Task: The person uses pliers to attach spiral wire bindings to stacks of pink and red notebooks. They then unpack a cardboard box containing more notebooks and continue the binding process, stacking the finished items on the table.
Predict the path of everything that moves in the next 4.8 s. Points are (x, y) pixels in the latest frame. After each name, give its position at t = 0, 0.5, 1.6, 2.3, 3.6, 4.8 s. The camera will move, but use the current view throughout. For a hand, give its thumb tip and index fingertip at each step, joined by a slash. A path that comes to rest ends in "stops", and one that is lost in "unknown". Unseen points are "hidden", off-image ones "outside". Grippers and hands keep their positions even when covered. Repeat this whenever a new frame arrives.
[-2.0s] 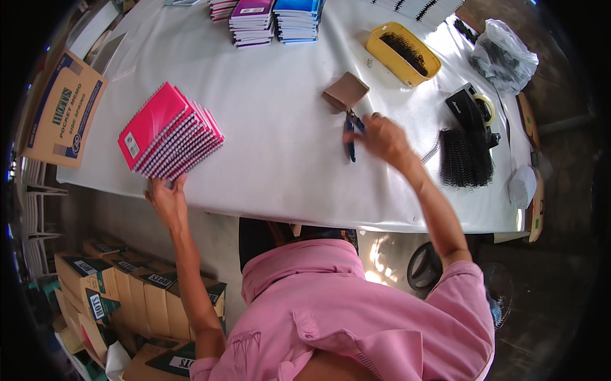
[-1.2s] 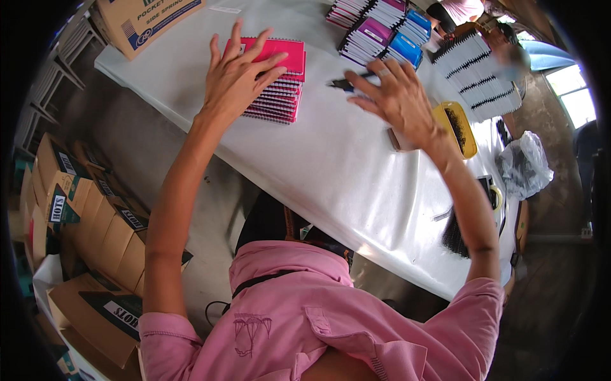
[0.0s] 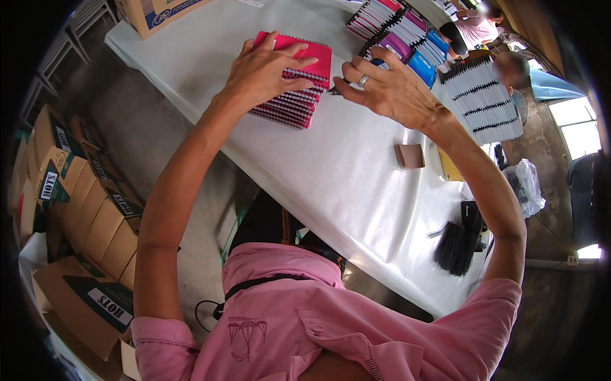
blue-handled pliers: (355, 81) (337, 89) (346, 73) (347, 80) (337, 83) (328, 101)
left hand: (307, 86)/(307, 62) (305, 84)/(310, 60) (297, 96)/(316, 58) (293, 98)/(318, 59) (293, 103)/(320, 53) (291, 112)/(325, 61)
right hand: (365, 91)/(344, 81) (365, 97)/(361, 92) (346, 93)/(334, 91) (349, 96)/(335, 94) (337, 105)/(328, 104) (338, 119)/(329, 118)

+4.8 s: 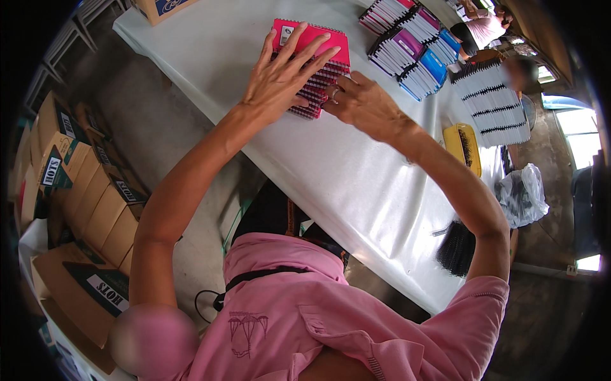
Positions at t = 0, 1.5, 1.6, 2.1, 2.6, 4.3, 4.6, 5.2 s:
stack of pink spiral notebooks: (309, 65) (307, 63) (306, 64) (305, 63) (304, 61) (302, 88) (305, 101) (297, 71)
blue-handled pliers: (338, 91) (341, 94) (340, 94) (342, 92) (342, 90) (375, 163) stops
left hand: (301, 102)/(337, 51) (300, 112)/(333, 67) (300, 114)/(333, 68) (300, 114)/(332, 68) (300, 112)/(329, 67) (301, 36)/(289, 53) (293, 42)/(296, 57) (281, 40)/(294, 57)
right hand: (348, 110)/(338, 109) (338, 115)/(329, 116) (338, 116)/(332, 115) (340, 114)/(327, 108) (328, 113)/(329, 114) (305, 10)/(293, 34) (337, 18)/(304, 41) (346, 57)/(310, 76)

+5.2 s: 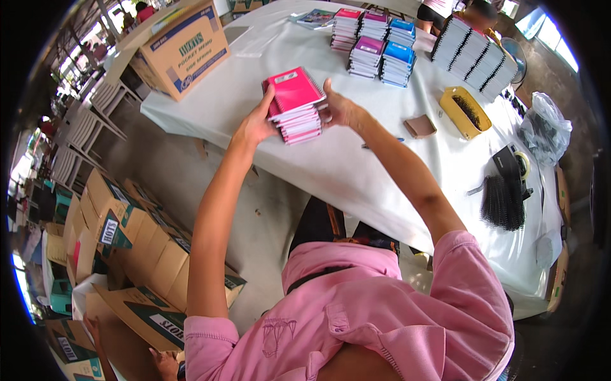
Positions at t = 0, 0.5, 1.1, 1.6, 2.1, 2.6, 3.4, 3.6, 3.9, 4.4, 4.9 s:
stack of pink spiral notebooks: (295, 103) (295, 104) (323, 52) outside outside outside stops
small white paper slip: (247, 54) (247, 54) (247, 54) (247, 54) (247, 54) (245, 54) (242, 54) (244, 53) (231, 40) (214, 46) (225, 36)
left hand: (270, 83)/(288, 93) (269, 88)/(282, 98) (302, 41)/(312, 54) outside outside/(341, 0) outside/(341, 4) (252, 67)/(240, 65) (250, 68)/(244, 62) (237, 50)/(237, 42) (226, 52)/(222, 48) (240, 48)/(235, 36)
right hand: (326, 79)/(310, 106) (328, 84)/(297, 114) (347, 48)/(320, 61) outside outside/(348, 6) (370, 0)/(376, 2) (423, 169)/(436, 156) (422, 169)/(437, 157) (421, 166)/(435, 156) (425, 165)/(437, 156) (427, 166)/(439, 158)

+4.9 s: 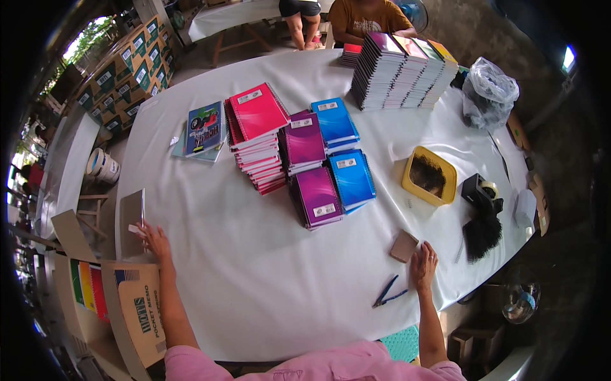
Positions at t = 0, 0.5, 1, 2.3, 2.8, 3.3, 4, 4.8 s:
open cardboard notebook box: (115, 305) (115, 305) (115, 305) (113, 321) (132, 317) (161, 299) (153, 324) (162, 294)
left hand: (158, 225)/(142, 217) (191, 318)/(171, 314) (151, 369)/(152, 366) unknown
right hand: (416, 256)/(424, 244) (417, 248)/(423, 241) (254, 277)/(251, 270) (115, 309)/(121, 308) (140, 295)/(143, 295) (201, 254)/(202, 252) (195, 317)/(196, 305) (175, 365)/(164, 353)

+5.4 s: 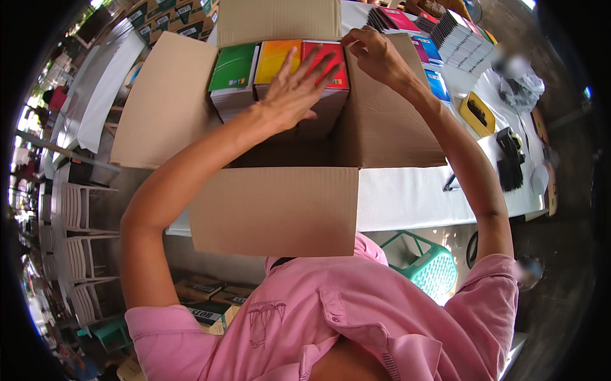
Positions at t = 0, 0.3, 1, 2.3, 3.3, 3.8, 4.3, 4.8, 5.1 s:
left hand: (305, 99)/(340, 64) (300, 92)/(343, 63) (312, 96)/(356, 84) (321, 101)/(360, 86) (245, 117)/(274, 68) (307, 91)/(350, 72) (310, 97)/(353, 81) (321, 97)/(356, 77) (314, 93)/(352, 74)
right hand: (354, 46)/(344, 42) (376, 57)/(370, 50) (365, 57)/(360, 52) (365, 65)/(362, 61) (321, 120)/(315, 115) (365, 62)/(362, 65) (363, 71)/(360, 73) (347, 95)/(339, 107) (329, 110)/(327, 112)

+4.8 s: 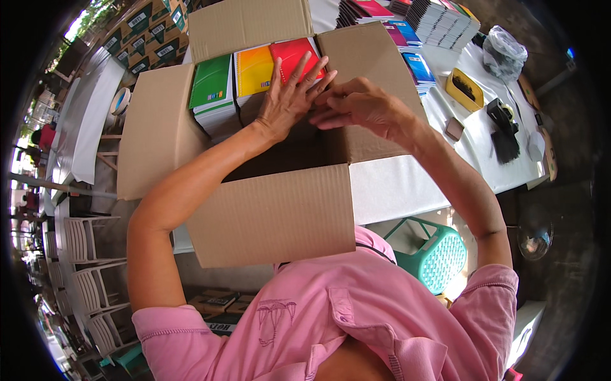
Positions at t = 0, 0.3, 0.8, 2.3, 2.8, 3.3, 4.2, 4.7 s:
stack of red notebooks: (298, 61) (298, 61) (298, 61) (306, 64) (327, 43) (462, 120) (388, 162) (388, 162)
left hand: (302, 97)/(333, 71) (295, 94)/(328, 69) (294, 93)/(332, 69) (280, 60)/(287, 38) (259, 61)/(256, 42) (244, 62)/(250, 46) (279, 117)/(290, 77) (232, 112)/(225, 71)
right hand: (326, 91)/(320, 105) (311, 109)/(310, 111) (306, 118)/(300, 110) (302, 48)/(298, 61) (353, 39)/(339, 52) (478, 139)/(471, 133) (402, 183)/(394, 186) (297, 66)/(314, 70)

